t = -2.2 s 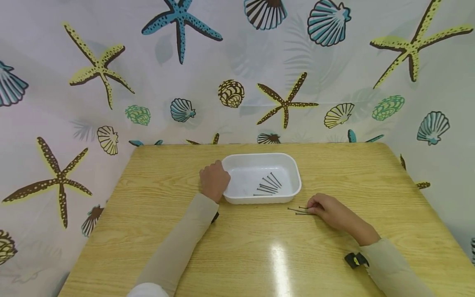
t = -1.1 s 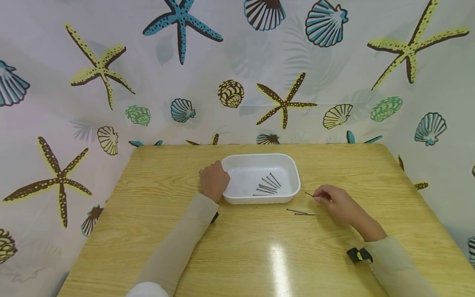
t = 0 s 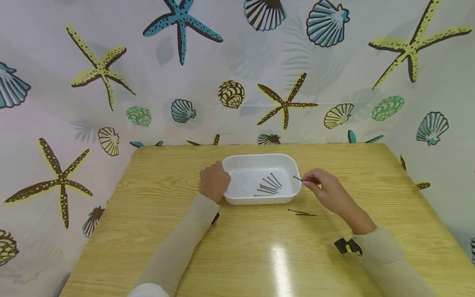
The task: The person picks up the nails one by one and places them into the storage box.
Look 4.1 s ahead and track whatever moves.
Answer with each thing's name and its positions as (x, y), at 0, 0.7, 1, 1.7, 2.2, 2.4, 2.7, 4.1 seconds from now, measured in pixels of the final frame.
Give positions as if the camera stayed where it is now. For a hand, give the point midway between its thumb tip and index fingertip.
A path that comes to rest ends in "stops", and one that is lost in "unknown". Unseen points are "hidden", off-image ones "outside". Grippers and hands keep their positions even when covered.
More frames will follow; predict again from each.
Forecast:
thin dark metal nail: (299, 179) (277, 181) (268, 182) (256, 184) (261, 178) (263, 178) (265, 181) (265, 185)
right hand: (301, 181) (281, 182) (272, 184) (262, 184) (266, 179) stops

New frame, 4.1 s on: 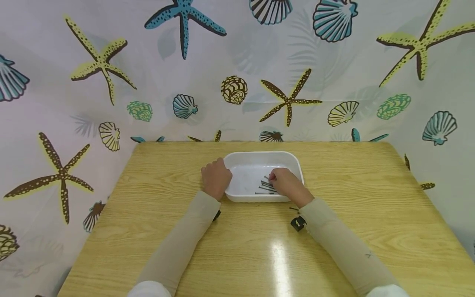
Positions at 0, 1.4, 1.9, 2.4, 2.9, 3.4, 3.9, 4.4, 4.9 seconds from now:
thin dark metal nail: (294, 209) (294, 209) (294, 209) (294, 209) (297, 211) (297, 211) (296, 209) (293, 208) (291, 194)
right hand: (270, 179) (298, 180) (310, 198) (303, 208) (300, 209) (300, 209) (300, 208) (297, 208) (296, 196)

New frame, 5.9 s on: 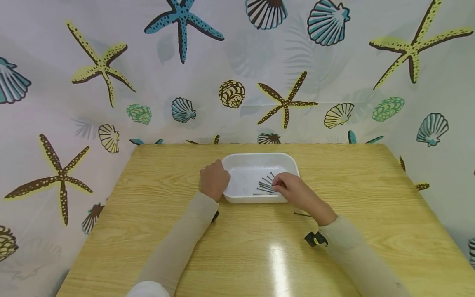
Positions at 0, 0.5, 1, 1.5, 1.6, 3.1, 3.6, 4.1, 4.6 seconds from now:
thin dark metal nail: (266, 186) (252, 185) (240, 191) (239, 195) stops
right hand: (273, 187) (258, 186) (246, 189) (244, 192) (244, 192) (261, 182) (281, 180) (301, 187) (306, 205)

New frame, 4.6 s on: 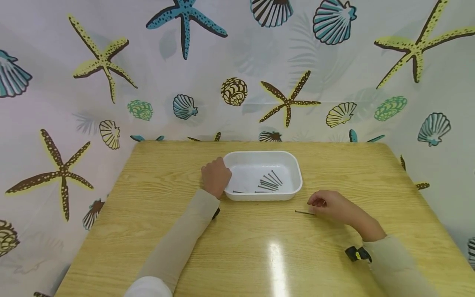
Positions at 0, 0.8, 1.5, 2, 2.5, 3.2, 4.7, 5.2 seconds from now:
thin dark metal nail: (304, 212) (302, 213) (300, 213) (297, 214) (291, 204) (272, 188) (243, 183) (241, 184)
right hand: (307, 204) (299, 210) (299, 210) (296, 212) (292, 203) (275, 187) (246, 182) (244, 183)

